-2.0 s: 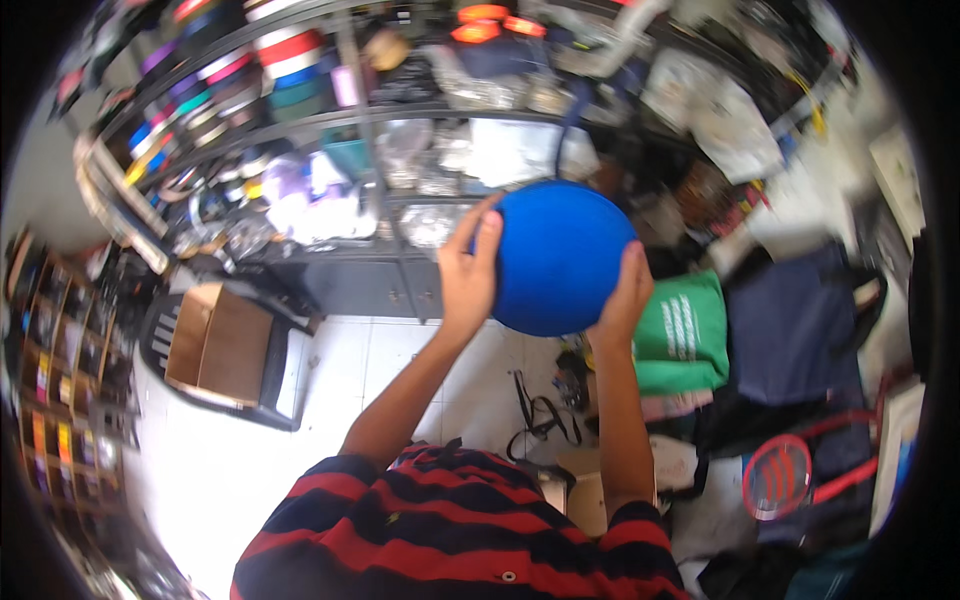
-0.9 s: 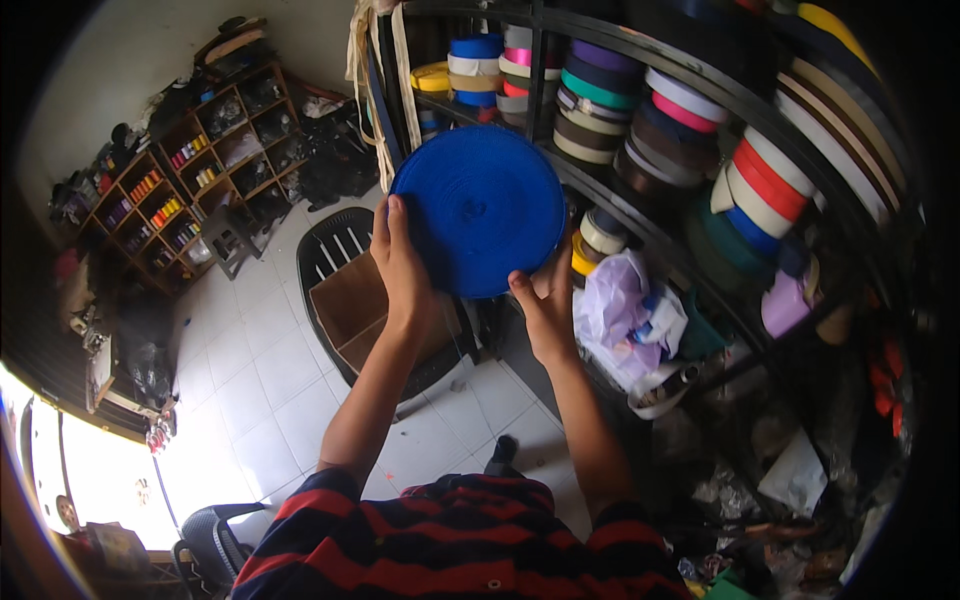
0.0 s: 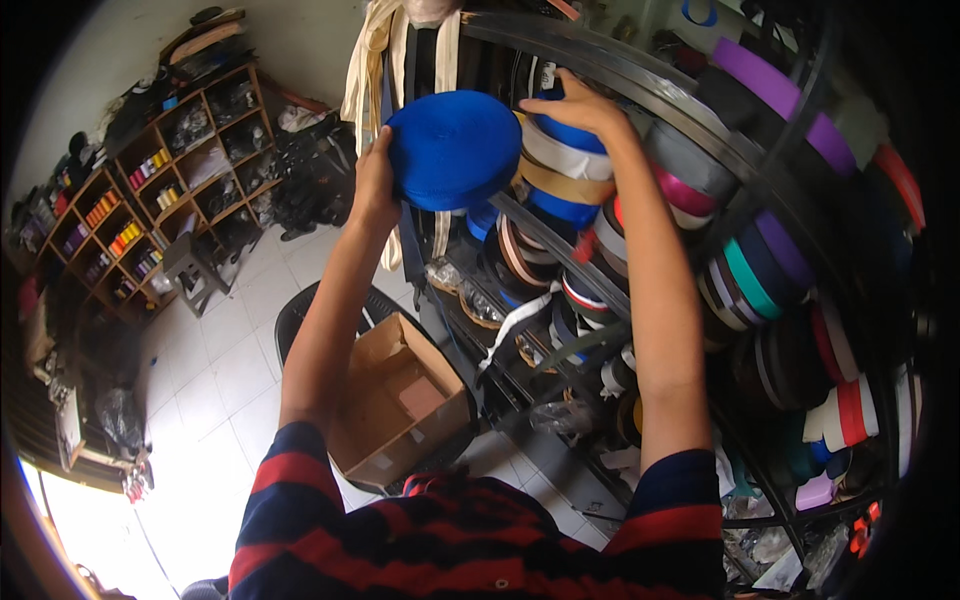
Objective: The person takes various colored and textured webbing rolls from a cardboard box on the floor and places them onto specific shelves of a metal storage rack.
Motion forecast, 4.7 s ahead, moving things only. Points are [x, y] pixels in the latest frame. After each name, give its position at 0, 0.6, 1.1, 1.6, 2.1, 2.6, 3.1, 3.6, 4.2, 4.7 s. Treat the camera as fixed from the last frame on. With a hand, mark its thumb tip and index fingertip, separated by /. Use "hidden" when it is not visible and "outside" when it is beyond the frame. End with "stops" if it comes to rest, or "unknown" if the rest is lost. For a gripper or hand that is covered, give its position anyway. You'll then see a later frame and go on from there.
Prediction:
large blue webbing roll: [453, 147] [497, 106] [576, 132] [579, 138] [567, 129] stops
blue webbing roll: [570, 126] [589, 97] [596, 104] [593, 111] [575, 107] stops
left hand: [384, 127]/[402, 132] [453, 78]/[476, 92] [535, 77]/[550, 91] [530, 76]/[539, 100] [514, 105]/[523, 110] [554, 364]/[574, 339] outside outside outside outside
right hand: [523, 105]/[555, 68] [570, 56]/[602, 12] [565, 79]/[584, 53] [566, 83]/[584, 60] [550, 194]/[581, 139] [582, 523]/[575, 528] outside outside outside outside

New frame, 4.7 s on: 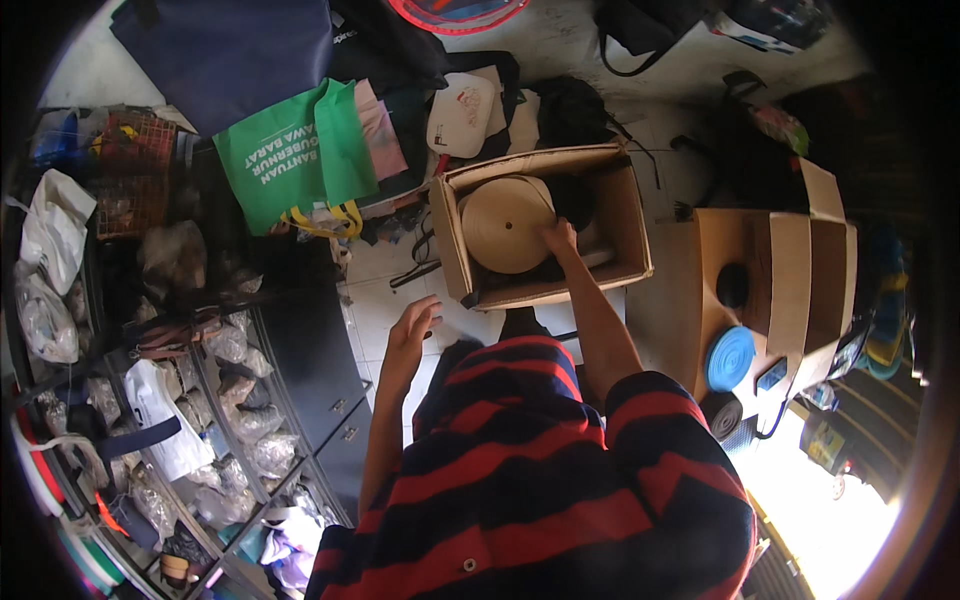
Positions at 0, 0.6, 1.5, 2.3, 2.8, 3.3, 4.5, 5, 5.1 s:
tan webbing roll: [507, 223] [508, 225] [358, 234] [233, 471] [225, 507] [236, 548] outside outside outside
left hand: [427, 310]/[435, 300] [449, 273]/[459, 268] [301, 258]/[258, 217] [237, 524]/[221, 497] [260, 568]/[244, 538] outside/[267, 592] outside outside outside
right hand: [535, 226]/[559, 220] [526, 225]/[542, 214] [441, 231]/[354, 134] [216, 511]/[177, 489] [204, 544]/[171, 523] [215, 542]/[196, 523] outside outside outside

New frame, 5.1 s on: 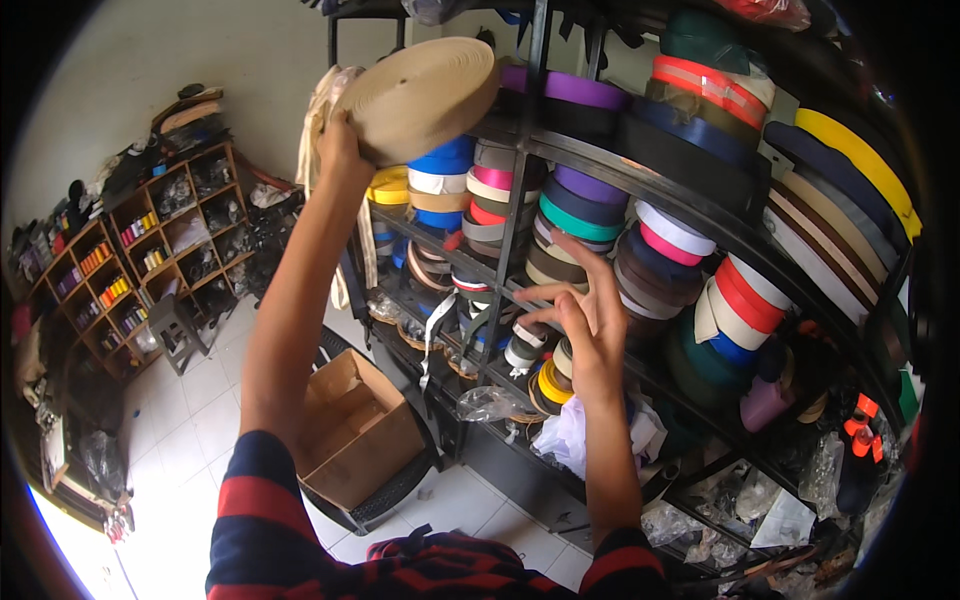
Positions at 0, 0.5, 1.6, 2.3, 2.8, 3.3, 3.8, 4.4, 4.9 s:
tan webbing roll: [417, 100] [491, 43] [565, 62] [569, 43] [531, 44] [577, 51] [587, 63] [584, 67] [576, 67]
left hand: [343, 110]/[353, 100] [448, 25]/[464, 28] [518, 24]/[522, 54] [513, 14]/[517, 41] [462, 17]/[503, 30] [507, 19]/[541, 37] [528, 44]/[545, 58] [541, 50]/[524, 60] [526, 63]/[522, 65]
right hand: [563, 294]/[565, 241] [606, 120]/[615, 98] [579, 62]/[595, 52] [586, 32]/[615, 38] [586, 37]/[582, 6] [627, 45]/[627, 25] [645, 78]/[637, 58] [624, 74]/[616, 44] [626, 127]/[626, 90]

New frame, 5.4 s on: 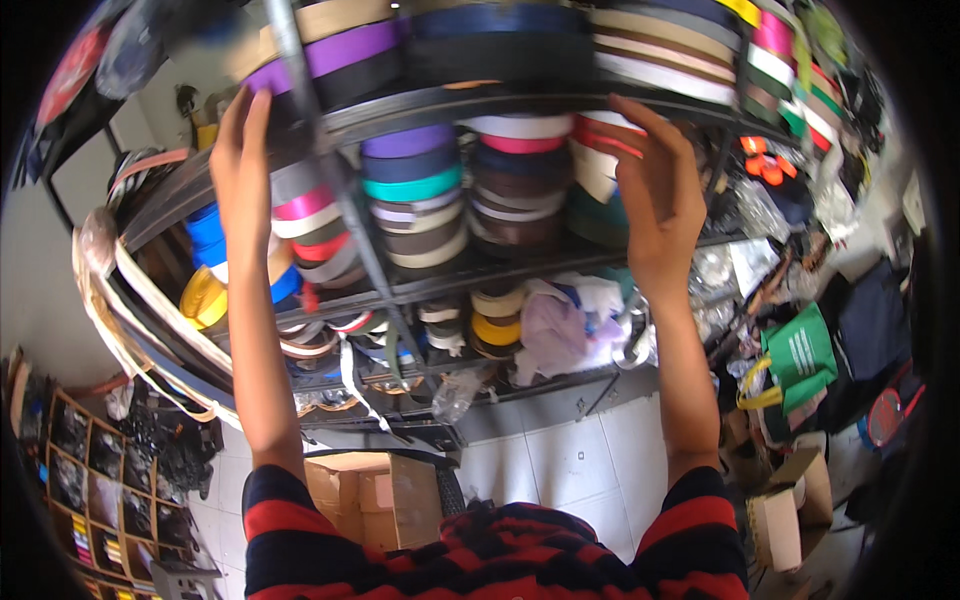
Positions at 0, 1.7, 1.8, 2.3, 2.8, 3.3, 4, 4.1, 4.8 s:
silver-grey webbing roll: hidden [804, 482] [804, 482] [771, 492] [769, 494] [784, 489] [837, 486] [845, 480] [823, 430]
left hand: [259, 97]/[253, 87] [825, 446]/[821, 452] [823, 445]/[819, 450] [820, 453]/[817, 459] [824, 454]/[820, 459] [824, 455]/[820, 459] [822, 472]/[815, 459] [830, 471]/[826, 452] [837, 414]/[827, 398]
right hand: [623, 163]/[631, 107] [804, 506]/[800, 507] [800, 504]/[796, 506] [774, 501]/[774, 514] [770, 503]/[773, 517] [785, 497]/[785, 499] [841, 497]/[843, 494] [852, 491]/[854, 486] [829, 451]/[824, 446]

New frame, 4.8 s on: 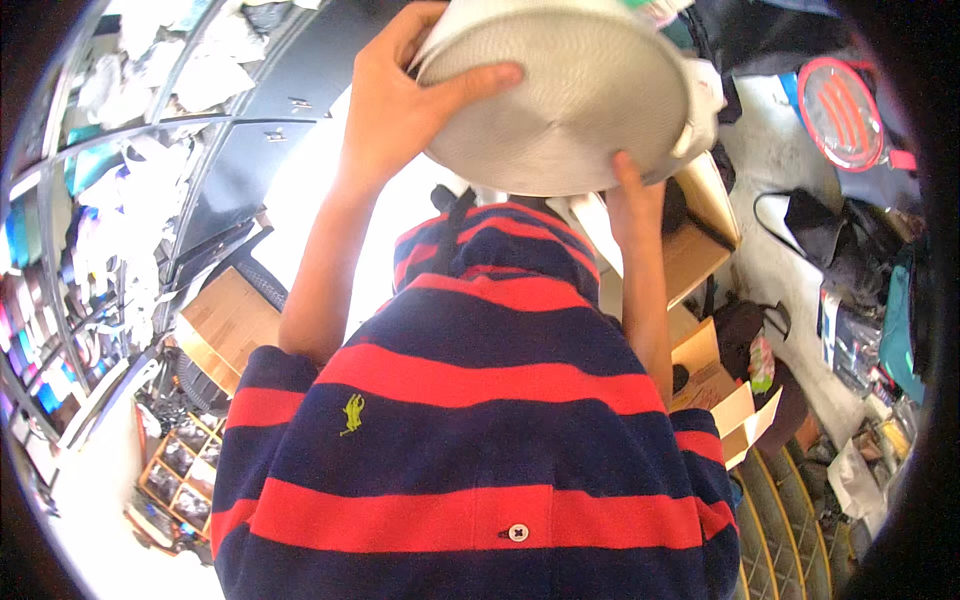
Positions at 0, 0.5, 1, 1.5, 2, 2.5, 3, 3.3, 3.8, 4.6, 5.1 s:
silver-grey webbing roll: [558, 97] [259, 112] [146, 171] [153, 151] [157, 128] [88, 185] [78, 353] [100, 396] [95, 417] [90, 406] [84, 412]
left hand: [520, 75]/[476, 24] [218, 162]/[176, 105] [112, 227]/[73, 181] [61, 217]/[54, 196] [59, 220]/[64, 189] [80, 334]/[74, 284] [103, 445]/[93, 421] [113, 471]/[102, 456] [127, 465]/[132, 463] [103, 428]/[109, 429] [93, 425]/[100, 424]
right hand: [618, 149]/[633, 120] [310, 128]/outside [120, 219]/[98, 145] [108, 191]/[90, 121] [97, 158]/[92, 72] unknown

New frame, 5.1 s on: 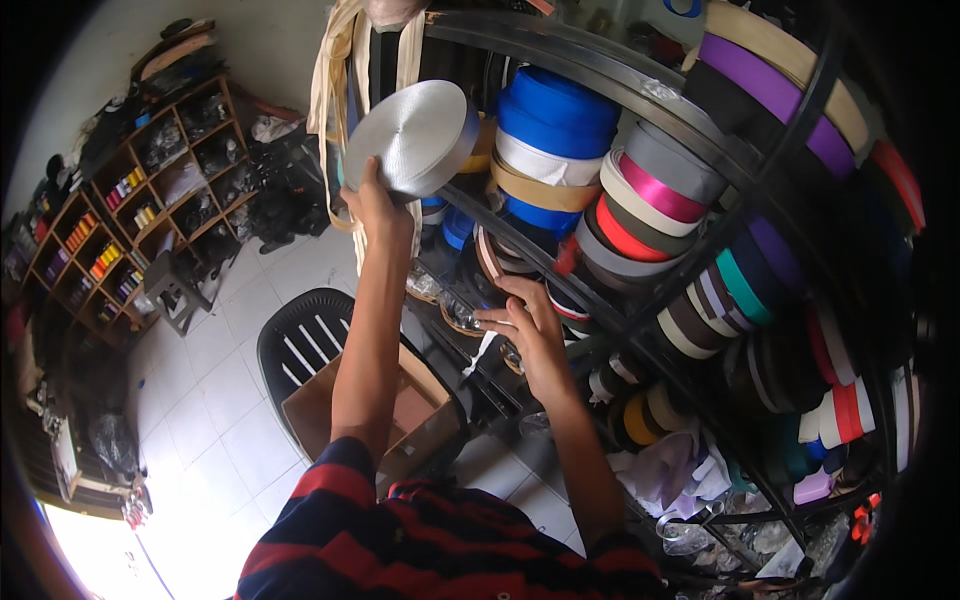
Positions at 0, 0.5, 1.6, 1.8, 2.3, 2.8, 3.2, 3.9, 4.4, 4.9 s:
silver-grey webbing roll: [411, 141] [457, 123] [473, 122] [473, 125] [468, 125] [467, 126] [467, 126] hidden hidden hidden
left hand: [377, 157]/[360, 162] [436, 116]/[398, 120] [422, 103]/[424, 114] [425, 110]/[418, 116] [428, 119]/[420, 124] [403, 121]/[415, 121] [422, 170]/[422, 161] [617, 597]/outside outside outside
right hand: [512, 300]/[504, 283] [477, 302]/[472, 289] [463, 310]/[461, 303] [466, 314]/[463, 309] [471, 332]/[467, 328] [475, 358]/[470, 355] [521, 393]/[515, 387] outside outside outside

